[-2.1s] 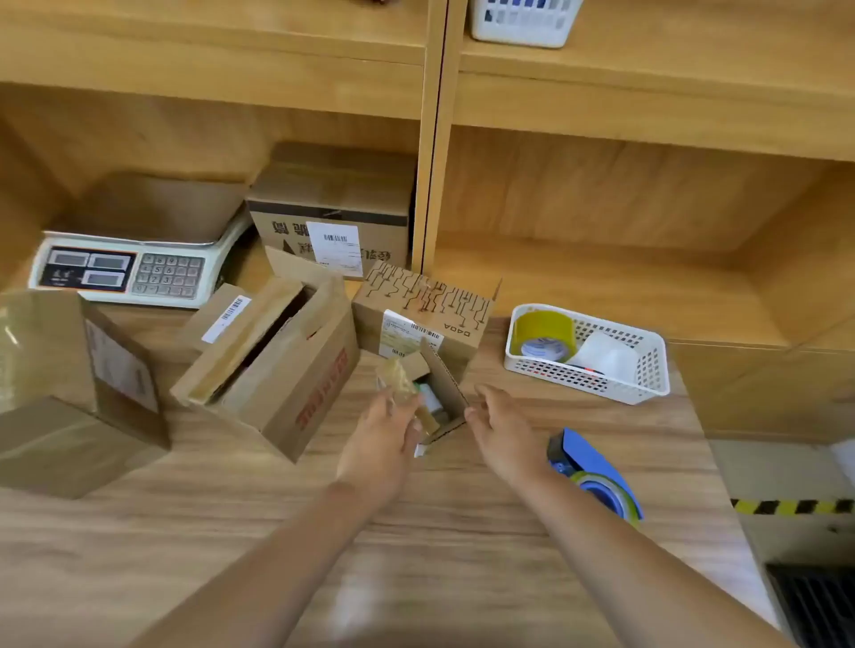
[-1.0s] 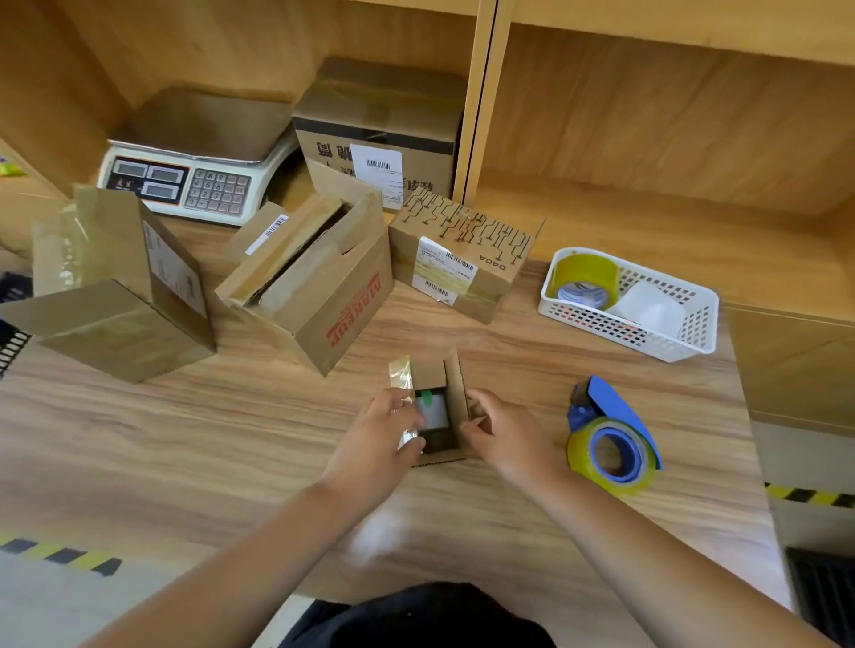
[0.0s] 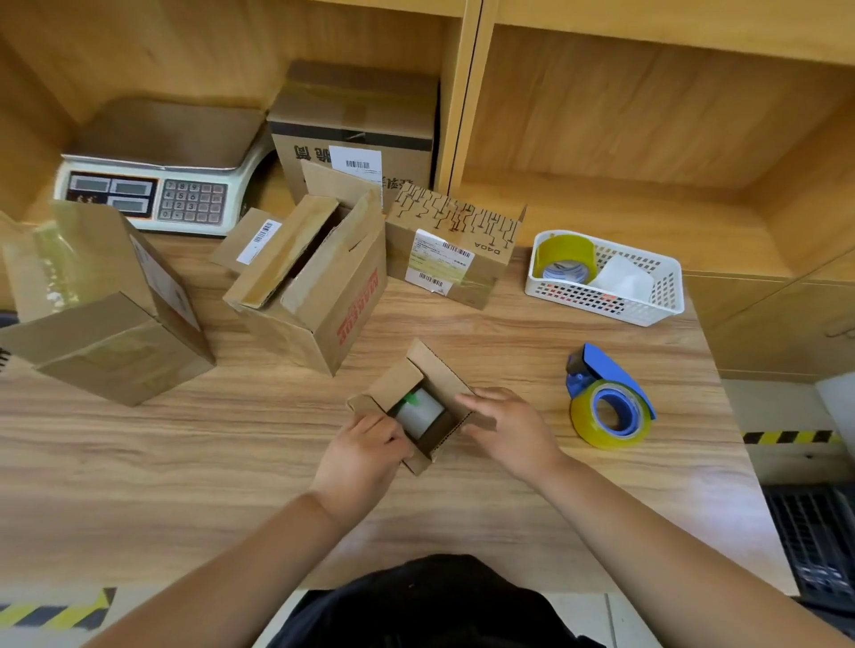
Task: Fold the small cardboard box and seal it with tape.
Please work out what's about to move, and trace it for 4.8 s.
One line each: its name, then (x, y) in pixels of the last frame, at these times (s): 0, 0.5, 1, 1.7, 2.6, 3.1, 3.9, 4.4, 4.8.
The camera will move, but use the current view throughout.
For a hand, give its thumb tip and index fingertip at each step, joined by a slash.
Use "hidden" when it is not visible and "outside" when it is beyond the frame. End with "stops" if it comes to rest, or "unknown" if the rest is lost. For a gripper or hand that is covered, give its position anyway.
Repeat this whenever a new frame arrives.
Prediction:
small cardboard box: (414, 408) (413, 409) (412, 407) (412, 413) (415, 416) (417, 415) (429, 407) (416, 423) (417, 430)
left hand: (388, 448)/(403, 461) (397, 448)/(415, 441) (404, 450)/(425, 432) (398, 401)/(371, 366) (398, 425)/(397, 386) (405, 418)/(400, 379) (430, 386)/(425, 347) (430, 435)/(385, 375) (431, 466)/(391, 383)
right hand: (462, 422)/(454, 386) (450, 416)/(480, 361) (456, 426)/(448, 384) (429, 455)/(435, 396) (440, 436)/(437, 407) (430, 445)/(435, 394) (459, 435)/(485, 380) (441, 447)/(451, 408) (441, 446)/(452, 408)

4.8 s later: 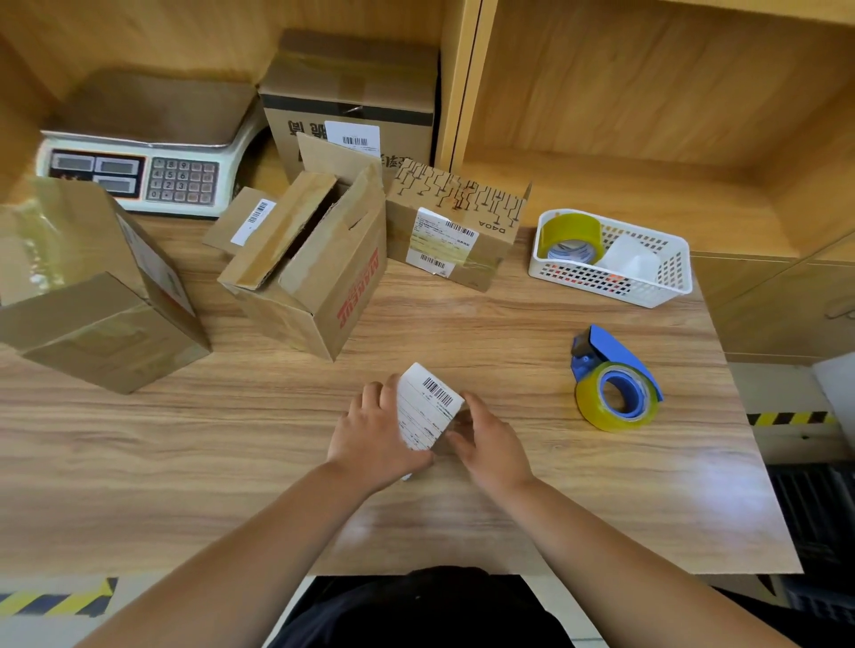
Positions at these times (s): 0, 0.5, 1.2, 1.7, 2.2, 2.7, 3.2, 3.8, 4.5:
small cardboard box: (421, 414) (416, 414) (383, 407) (380, 407) (383, 402) (367, 398) (394, 389) (409, 402) (425, 398)
left hand: (436, 451)/(393, 367) (418, 418)/(380, 387) (358, 400)/(365, 408) (357, 400)/(358, 387) (352, 400)/(355, 374) (342, 392)/(343, 381) (358, 394)/(361, 383) (387, 448)/(392, 366) (387, 456)/(410, 388)
right hand: (446, 431)/(457, 392) (439, 451)/(445, 401) (433, 451)/(413, 405) (418, 440)/(437, 378) (404, 437)/(428, 386) (391, 442)/(410, 380) (417, 425)/(422, 374) (434, 446)/(418, 403) (472, 438)/(458, 397)

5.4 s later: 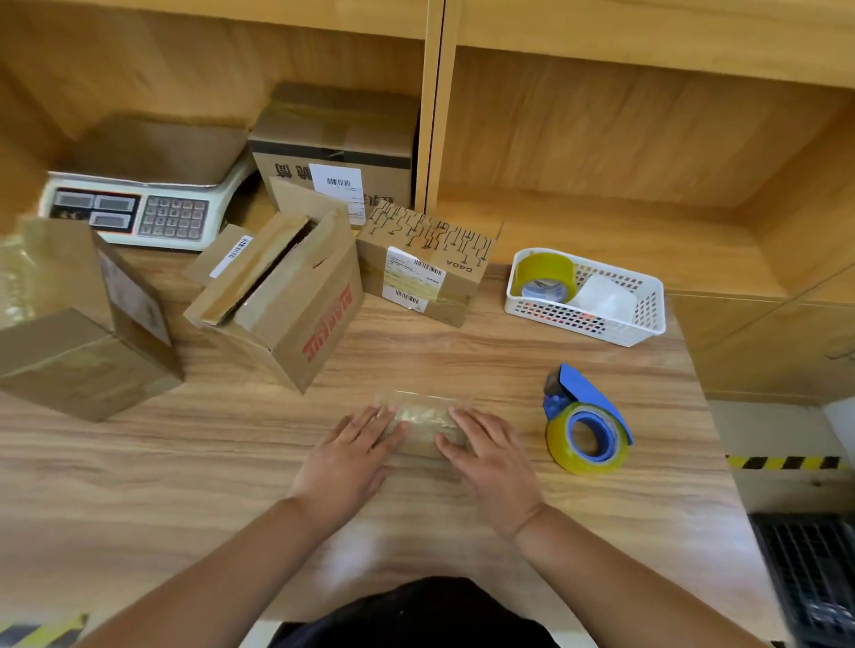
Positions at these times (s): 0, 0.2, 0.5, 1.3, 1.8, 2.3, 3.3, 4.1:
blue tape dispenser with yellowish tape roll: (585, 420) (585, 420) (589, 412) (555, 438) (515, 423) (498, 417) (460, 401) (430, 407)
left hand: (377, 491)/(401, 425) (374, 493)/(400, 425) (363, 487)/(397, 420) (382, 497)/(398, 437) (437, 414)/(451, 385) (434, 393)/(449, 394) (353, 375)/(351, 384) (351, 401)/(348, 410)
right hand: (461, 469)/(439, 439) (458, 467)/(439, 438) (555, 426)/(555, 390) (570, 445)/(588, 428) (521, 444)/(524, 384) (491, 443)/(509, 375) (465, 436)/(452, 358) (413, 436)/(398, 355)

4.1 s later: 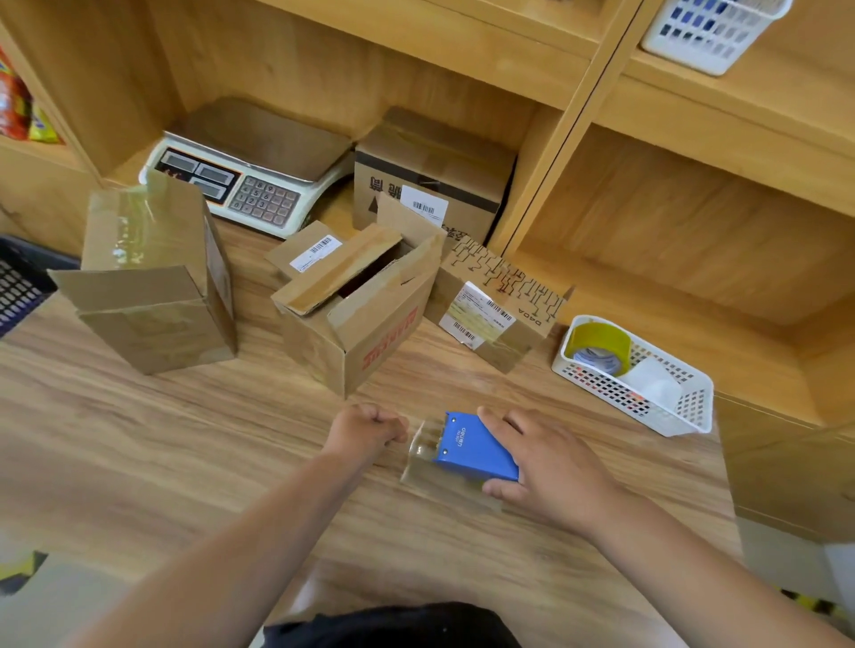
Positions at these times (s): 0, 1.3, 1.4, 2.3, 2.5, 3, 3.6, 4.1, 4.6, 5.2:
small cardboard box: (444, 481) (444, 481) (444, 481) (430, 477) (432, 477) (426, 463) (462, 476) (461, 480) (461, 482) (447, 487)
blue tape dispenser with yellowish tape roll: (478, 449) (458, 448) (457, 448) (455, 451) (459, 448) (490, 459) (570, 495) (568, 502) (560, 501) (540, 502)
left hand: (405, 423)/(404, 432) (409, 435)/(410, 438) (411, 432)/(410, 438) (428, 494)/(418, 399) (436, 490)/(433, 395) (434, 495)/(449, 421) (448, 501)/(462, 424) (453, 503)/(465, 426) (472, 507)/(489, 426) (478, 529)/(486, 452)
right hand: (473, 477)/(473, 392) (463, 503)/(470, 425) (463, 506)/(473, 429) (461, 508)/(471, 434) (464, 509)/(474, 433) (491, 485)/(480, 407) (571, 550)/(565, 456) (569, 555)/(564, 465) (558, 550)/(560, 463) (531, 551)/(538, 462)

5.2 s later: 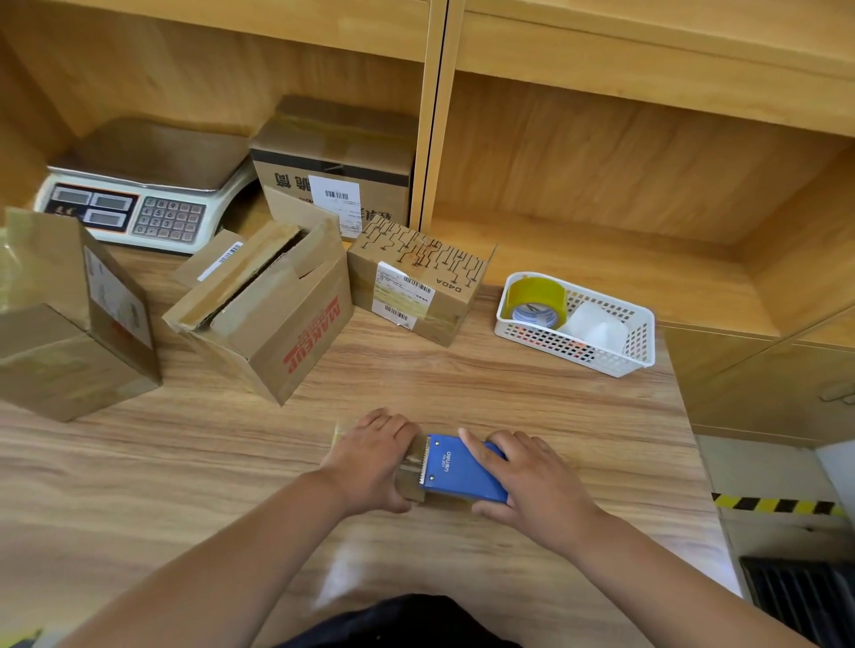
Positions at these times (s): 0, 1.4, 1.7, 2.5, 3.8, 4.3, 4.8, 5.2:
small cardboard box: (401, 470) (366, 455) (395, 473) (369, 487) (385, 484) (350, 478) (289, 475) (296, 494)
blue tape dispenser with yellowish tape roll: (466, 469) (486, 478) (477, 474) (433, 485) (504, 509) (449, 488) (358, 477) (345, 477)
left hand: (416, 507)/(420, 429) (432, 484)/(434, 422) (388, 507)/(397, 409) (380, 519)/(392, 426) (383, 519)/(401, 427) (339, 522)/(338, 432) (281, 509)/(278, 417) (304, 526)/(316, 418)
right hand: (471, 519)/(464, 429) (495, 549)/(489, 458) (481, 527)/(479, 429) (440, 542)/(431, 441) (510, 578)/(497, 477) (454, 552)/(449, 451) (362, 553)/(361, 456) (351, 554)/(351, 456)

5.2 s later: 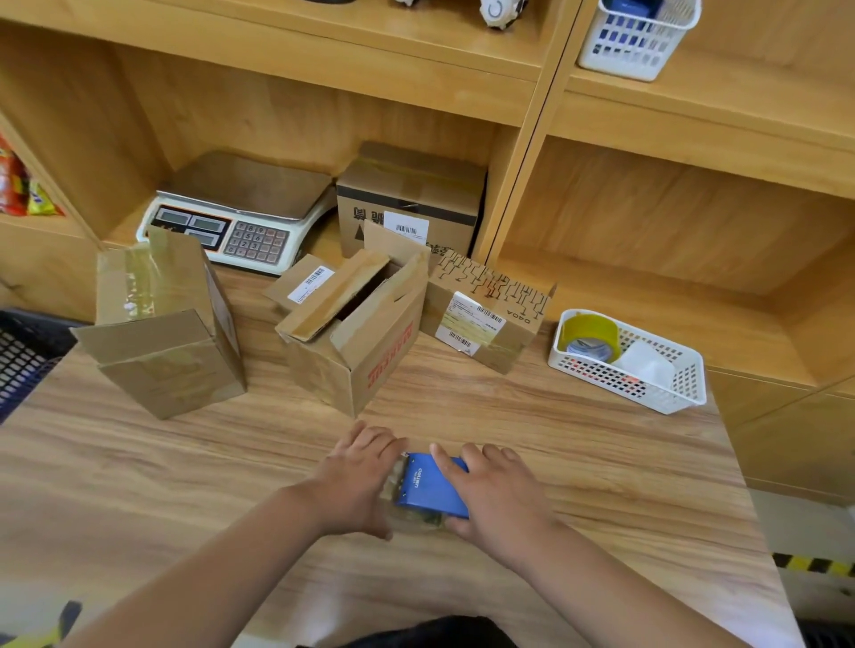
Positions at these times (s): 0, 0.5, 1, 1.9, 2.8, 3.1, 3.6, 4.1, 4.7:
small cardboard box: (395, 497) (391, 494) (404, 492) (421, 498) (454, 480) (443, 482) (452, 486) (448, 481) (440, 470)
blue tape dispenser with yellowish tape roll: (438, 485) (437, 482) (504, 502) (503, 517) (529, 482) (509, 489) (520, 486) (565, 510) (564, 512)
left hand: (397, 529)/(407, 430) (383, 540)/(387, 458) (392, 520)/(403, 438) (408, 561)/(410, 450) (443, 515)/(447, 421) (436, 507)/(441, 413) (457, 528)/(465, 437) (448, 517)/(457, 427) (501, 467)/(499, 476)
right hand: (448, 557)/(442, 466) (439, 505)/(431, 426) (513, 561)/(500, 467) (511, 564)/(500, 484) (537, 539)/(533, 441) (518, 545)/(510, 448) (525, 532)/(519, 445) (574, 568)/(562, 468) (572, 576)/(563, 474)

